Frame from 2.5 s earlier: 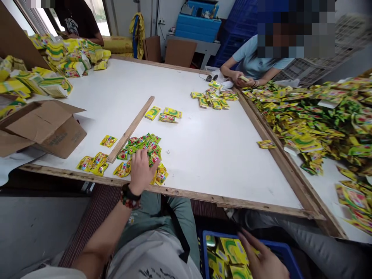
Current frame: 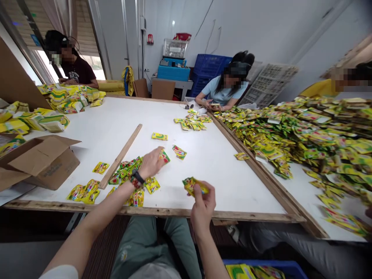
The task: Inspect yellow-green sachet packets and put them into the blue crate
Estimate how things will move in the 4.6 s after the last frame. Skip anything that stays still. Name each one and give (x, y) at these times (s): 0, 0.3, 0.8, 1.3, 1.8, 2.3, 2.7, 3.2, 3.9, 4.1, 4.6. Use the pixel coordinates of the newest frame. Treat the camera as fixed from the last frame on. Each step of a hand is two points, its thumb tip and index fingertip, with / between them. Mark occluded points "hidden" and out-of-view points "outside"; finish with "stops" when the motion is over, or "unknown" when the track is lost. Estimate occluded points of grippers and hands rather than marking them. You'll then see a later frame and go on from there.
small yellow-green carton: (163, 157) (166, 199) (168, 201) (164, 201) (167, 204) (166, 203) (168, 206) hidden hidden hidden hidden
small yellow-green carton: (180, 152) (180, 152) (180, 152) (180, 152) (180, 152) (180, 152) (180, 152) (180, 152) (140, 183) (127, 194) (130, 190)
small bunch of yellow-green sachets: (194, 186) (182, 189) (177, 195) (167, 189) hidden hidden hidden hidden hidden hidden hidden
small bunch of yellow-green sachets: hidden hidden hidden hidden hidden hidden hidden hidden hidden (153, 183) (147, 189)
left hand: (165, 160)/(164, 149) (171, 202)/(167, 185) (172, 204)/(168, 188) (169, 202)/(165, 187) (173, 206)/(165, 191) (173, 209)/(167, 193) (176, 217)/(173, 199) (162, 185)/(165, 182) unknown
right hand: (196, 185)/(197, 183) (179, 185)/(178, 184) (177, 191)/(173, 191) (169, 191)/(167, 186) (171, 197)/(177, 181) (167, 199)/(164, 188) (177, 214)/(172, 199) (185, 172)/(185, 163) (144, 195)/(139, 184) (151, 186)/(155, 180) (147, 185)/(148, 186)

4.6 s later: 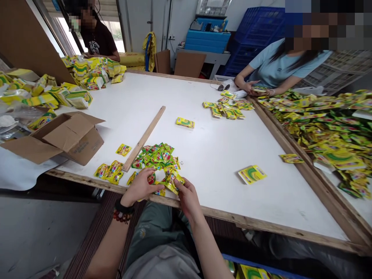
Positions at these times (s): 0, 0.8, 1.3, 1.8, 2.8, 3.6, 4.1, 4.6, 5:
small yellow-green carton: (153, 178) (171, 186) (179, 187) (182, 196) (174, 193) (177, 191) (176, 191) hidden hidden
small bunch of yellow-green sachets: (173, 182) (183, 179) (198, 186) (191, 195) hidden hidden hidden hidden hidden
left hand: (164, 186)/(159, 174) (180, 190)/(174, 177) (184, 189)/(181, 175) (187, 194)/(186, 182) (183, 193)/(175, 179) (187, 196)/(178, 179) (183, 195)/(180, 179) (178, 190)/(181, 191) (175, 190)/(180, 192)
right hand: (174, 178)/(173, 178) (179, 179)/(178, 175) (197, 185)/(192, 180) (199, 192)/(186, 187) (188, 193)/(192, 172) (179, 190)/(177, 179) (178, 194)/(170, 180) (234, 193)/(227, 183) (182, 125)/(182, 118)

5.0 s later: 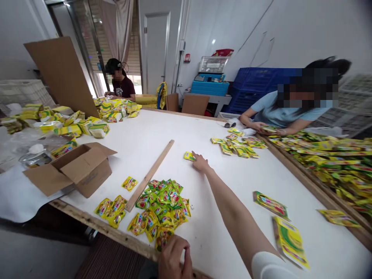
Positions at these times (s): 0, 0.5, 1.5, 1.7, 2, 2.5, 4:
small yellow-green carton: (190, 157) (205, 246) outside outside outside (238, 274) outside
small bunch of yellow-green sachets: hidden hidden (190, 218) (188, 228) (191, 234) outside outside
left hand: (183, 248)/(190, 253) (181, 243)/(177, 227) (184, 220)/(183, 217) (179, 225)/(178, 226) (190, 233)/(187, 231) (225, 263)/(225, 240) outside/(222, 266)
right hand: (190, 161)/(191, 153) (213, 249)/(209, 233) (200, 220)/(200, 226) (198, 232)/(202, 236) (196, 242)/(200, 231) outside outside

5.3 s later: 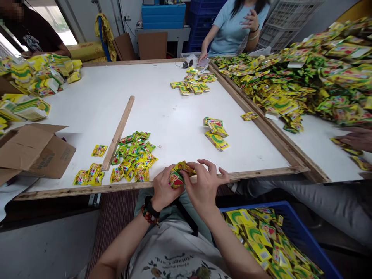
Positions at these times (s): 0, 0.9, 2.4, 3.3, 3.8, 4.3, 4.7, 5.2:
small yellow-green carton: (176, 180) (173, 178) (169, 180) (170, 179) (172, 183) (172, 180) (171, 178) (191, 199)
left hand: (181, 183)/(176, 167) (179, 181)/(173, 164) (180, 183)/(173, 166) (180, 181)/(170, 164) (182, 187)/(173, 174) (182, 184)/(174, 168) (181, 182)/(174, 167) (182, 192)/(181, 181)
right hand: (185, 169)/(185, 168) (185, 166)/(183, 167) (178, 170)/(174, 170) (176, 178)/(167, 164) (171, 180)/(170, 160) (172, 181)/(169, 166) (171, 179)/(168, 163) (185, 188)/(198, 162)

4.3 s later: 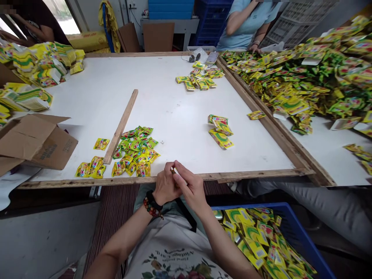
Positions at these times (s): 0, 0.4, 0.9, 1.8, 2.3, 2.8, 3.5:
small yellow-green carton: (175, 177) (174, 175) (187, 188) hidden hidden hidden hidden
handful of yellow-green sachets: hidden hidden hidden hidden (286, 107) (229, 115) (133, 129)
left hand: (184, 181)/(176, 164) (182, 179)/(176, 164) (183, 189)/(183, 178) (215, 201)/(212, 197) unknown
right hand: (174, 177)/(172, 162) (173, 175)/(170, 159) (187, 185)/(201, 160) (256, 189)/(251, 181) (284, 105)/(303, 106) unknown

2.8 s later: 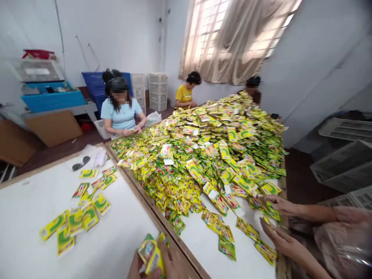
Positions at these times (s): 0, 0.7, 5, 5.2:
bundle of yellow-green cartons: hidden hidden (212, 186) outside

